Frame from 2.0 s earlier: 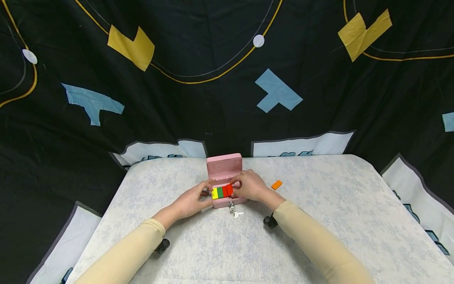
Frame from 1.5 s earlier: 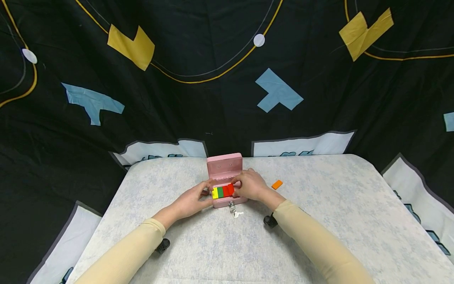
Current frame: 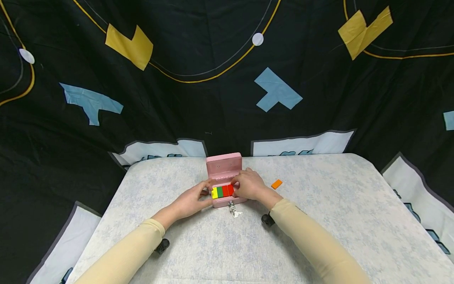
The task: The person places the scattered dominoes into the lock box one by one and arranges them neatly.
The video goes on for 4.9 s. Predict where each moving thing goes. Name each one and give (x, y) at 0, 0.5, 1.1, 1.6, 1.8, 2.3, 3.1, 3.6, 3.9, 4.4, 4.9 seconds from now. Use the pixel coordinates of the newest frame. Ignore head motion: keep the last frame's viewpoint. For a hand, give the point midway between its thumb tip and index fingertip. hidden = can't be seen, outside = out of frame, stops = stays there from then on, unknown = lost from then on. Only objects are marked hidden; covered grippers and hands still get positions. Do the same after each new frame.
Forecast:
right hand: (228, 189) (227, 189) (227, 189) (227, 189) (226, 188) (231, 183) (257, 179) (267, 182) (271, 183) stops

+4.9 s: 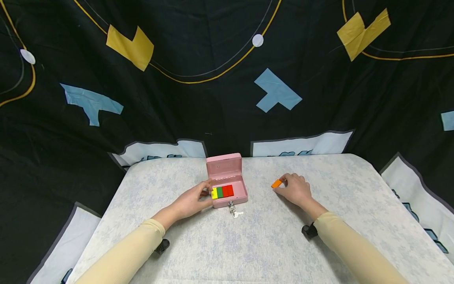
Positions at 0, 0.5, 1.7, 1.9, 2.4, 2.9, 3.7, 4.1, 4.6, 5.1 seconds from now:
orange domino: (277, 184) (276, 184) (275, 184) (276, 184) (276, 184) (276, 184) (273, 183) (269, 182) (263, 182) (257, 181)
right hand: (272, 185) (271, 183) (272, 184) (272, 184) (272, 184) (272, 184) (270, 183) (265, 182) (260, 182) (253, 181)

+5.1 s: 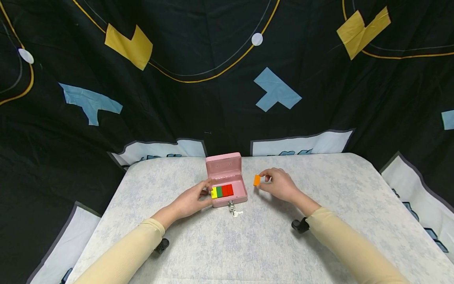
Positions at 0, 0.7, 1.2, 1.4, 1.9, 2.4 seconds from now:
orange domino: (257, 181) (249, 181) (243, 181) (241, 182) (236, 185) (236, 187)
right hand: (253, 181) (246, 181) (242, 181) (238, 181) (233, 185) (232, 187)

